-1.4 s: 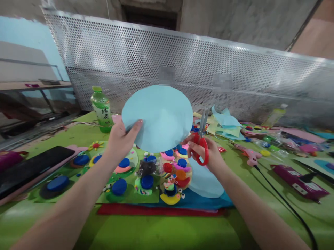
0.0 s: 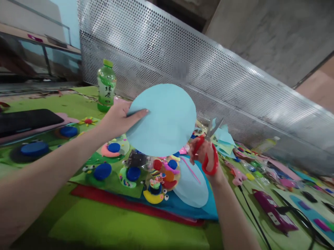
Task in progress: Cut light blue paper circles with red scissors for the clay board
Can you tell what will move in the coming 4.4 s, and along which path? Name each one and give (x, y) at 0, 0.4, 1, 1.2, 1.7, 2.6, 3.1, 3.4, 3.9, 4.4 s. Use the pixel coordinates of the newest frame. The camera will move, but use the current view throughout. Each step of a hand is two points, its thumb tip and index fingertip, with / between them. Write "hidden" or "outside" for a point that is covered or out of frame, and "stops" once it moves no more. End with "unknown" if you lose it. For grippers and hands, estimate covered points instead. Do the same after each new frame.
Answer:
light blue paper circle: (162, 120) (164, 123) (166, 125) (169, 123) (169, 117) (168, 117) (167, 118) (168, 121) (167, 124) (164, 132)
red-handled scissors: (208, 143) (203, 148) (205, 148) (212, 153) (214, 152) (210, 152) (210, 151) stops
left hand: (148, 113)/(144, 119) (149, 112)/(142, 123) (146, 114)/(133, 126) (144, 112)/(131, 125) (141, 110)/(118, 124) (143, 111)/(118, 124) (143, 110)/(120, 124) (143, 111)/(123, 125) (143, 112)/(132, 123) (144, 117)/(143, 122)
right hand: (206, 141)/(193, 145) (203, 146)/(190, 158) (204, 150)/(193, 159) (213, 162)/(196, 160) (214, 158)/(197, 158) (207, 155)/(198, 160) (207, 156)/(200, 163) (208, 156)/(199, 162) (203, 154)/(198, 161) (201, 152)/(198, 162)

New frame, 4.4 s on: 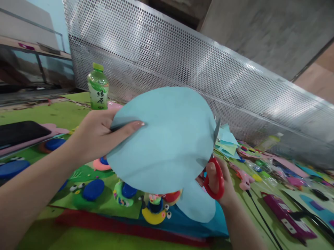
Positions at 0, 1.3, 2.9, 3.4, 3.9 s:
light blue paper circle: (162, 140) (155, 151) (149, 160) (154, 148) (157, 133)
red-handled scissors: (212, 158) (212, 160) (208, 163) (211, 160) (207, 160)
left hand: (137, 125)/(137, 130) (136, 130)/(132, 134) (136, 135)/(132, 142) (138, 130)/(138, 128) (131, 112)/(134, 116)

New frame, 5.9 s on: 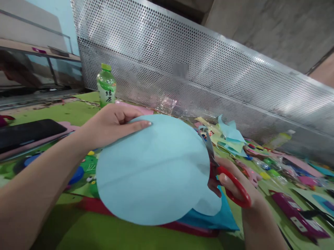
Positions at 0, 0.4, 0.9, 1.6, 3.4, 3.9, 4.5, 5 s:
light blue paper circle: (153, 169) (153, 165) (153, 164) (152, 164) hidden hidden (166, 150) (157, 146)
red-handled scissors: (216, 168) (216, 167) (215, 166) (215, 166) (209, 167) (208, 166) (217, 163) (211, 161)
right hand: (219, 176)/(211, 184) (218, 176)/(213, 183) (217, 175)/(214, 182) (213, 174)/(214, 181) (207, 175)/(207, 181) (204, 172)/(207, 179) (211, 167)/(210, 175) (211, 166)/(208, 175)

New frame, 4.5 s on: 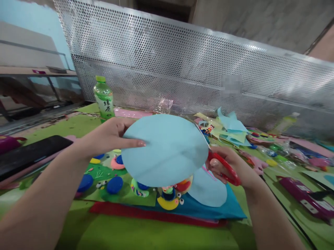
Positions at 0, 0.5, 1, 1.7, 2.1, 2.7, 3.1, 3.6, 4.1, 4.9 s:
light blue paper circle: (164, 150) (156, 147) (156, 144) (153, 145) (151, 148) (151, 145) (151, 143) (152, 148) (154, 146) (152, 145)
red-handled scissors: (214, 156) (208, 154) (206, 155) (206, 154) (205, 153) stops
left hand: (144, 145)/(149, 137) (137, 115)/(131, 124) (139, 119)/(129, 128) (138, 118)/(127, 128) (135, 116)/(126, 125) unknown
right hand: (208, 160)/(210, 168) (207, 159)/(207, 168) (206, 157)/(205, 168) (207, 157)/(202, 167) (203, 158)/(197, 164) (201, 158)/(201, 168) (202, 157)/(197, 166) (201, 156)/(199, 168) (200, 156)/(201, 169) (200, 157)/(204, 167)

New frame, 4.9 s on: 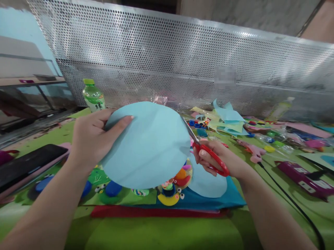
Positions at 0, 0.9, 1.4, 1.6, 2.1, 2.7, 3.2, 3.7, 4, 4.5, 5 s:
light blue paper circle: (146, 144) (144, 142) (148, 156) (150, 157) (149, 154) (147, 153) (146, 152) (156, 130) (153, 138) (155, 139) (157, 144)
red-handled scissors: (199, 147) (201, 150) (201, 149) (202, 150) (201, 149) (199, 150) (200, 150) (208, 145) stops
left hand: (130, 120)/(121, 128) (123, 116)/(114, 126) (133, 123)/(128, 129) (135, 124)/(131, 129) (136, 124)/(132, 128) (133, 124)/(131, 127) (134, 123)/(129, 127) (132, 122)/(130, 121) (132, 120)/(127, 124) (134, 121)/(130, 127) (137, 124)/(131, 129)
right hand: (195, 152)/(201, 161) (198, 153)/(197, 165) (199, 153)/(195, 168) (199, 153)/(201, 172) (197, 152)/(198, 167) (196, 154)/(203, 164) (196, 156)/(206, 164) (205, 149)/(208, 161) (207, 151)/(206, 161) (207, 148)/(205, 162) (204, 147)/(206, 163)

